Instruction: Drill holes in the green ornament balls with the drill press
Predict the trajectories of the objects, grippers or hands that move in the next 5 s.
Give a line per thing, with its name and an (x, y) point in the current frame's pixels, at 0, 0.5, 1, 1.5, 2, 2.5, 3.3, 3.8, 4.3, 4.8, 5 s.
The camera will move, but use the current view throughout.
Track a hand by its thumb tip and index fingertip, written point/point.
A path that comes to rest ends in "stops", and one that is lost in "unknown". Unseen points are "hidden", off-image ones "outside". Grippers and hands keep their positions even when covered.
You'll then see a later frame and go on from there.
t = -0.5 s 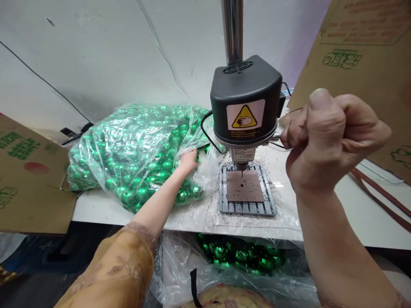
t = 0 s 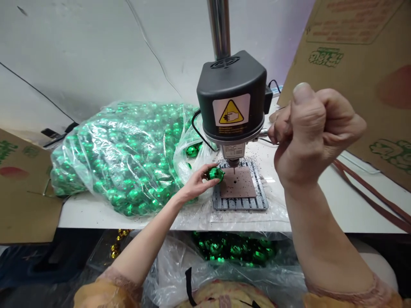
shiny green ornament ball: (216, 175) (227, 175) (233, 177) (236, 178) (236, 178) (235, 179) (246, 242) hidden hidden hidden hidden
shiny green ornament ball: (192, 151) (192, 151) (192, 151) (192, 151) (192, 151) (192, 151) (192, 151) (192, 151) (194, 150) (194, 152) (206, 164)
left hand: (219, 179)/(217, 164) (233, 181)/(230, 169) (242, 185)/(235, 169) (244, 186)/(235, 171) (244, 186)/(234, 171) (243, 186)/(235, 171) (249, 251)/(248, 231) (236, 274)/(240, 254) (192, 157)/(198, 149) (197, 153)/(198, 146) (205, 162)/(204, 157)
right hand: (298, 90)/(302, 136) (299, 88)/(300, 136) (299, 87)/(303, 133) (297, 112)/(303, 154) (290, 140)/(301, 170) (284, 153)/(297, 177) (299, 95)/(307, 140) (298, 99)/(293, 141) (295, 101)/(289, 145) (297, 102)/(293, 146) (298, 100)/(292, 144)

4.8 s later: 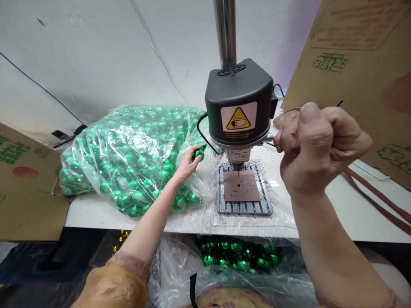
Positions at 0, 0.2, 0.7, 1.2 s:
shiny green ornament ball: (198, 155) (211, 167) (234, 178) (240, 180)
left hand: (202, 156)/(202, 149) (210, 165)/(208, 159) (235, 181)/(232, 170) (244, 186)/(238, 173)
right hand: (304, 110)/(299, 151) (305, 108)/(299, 149) (308, 106)/(307, 146) (307, 108)/(309, 146)

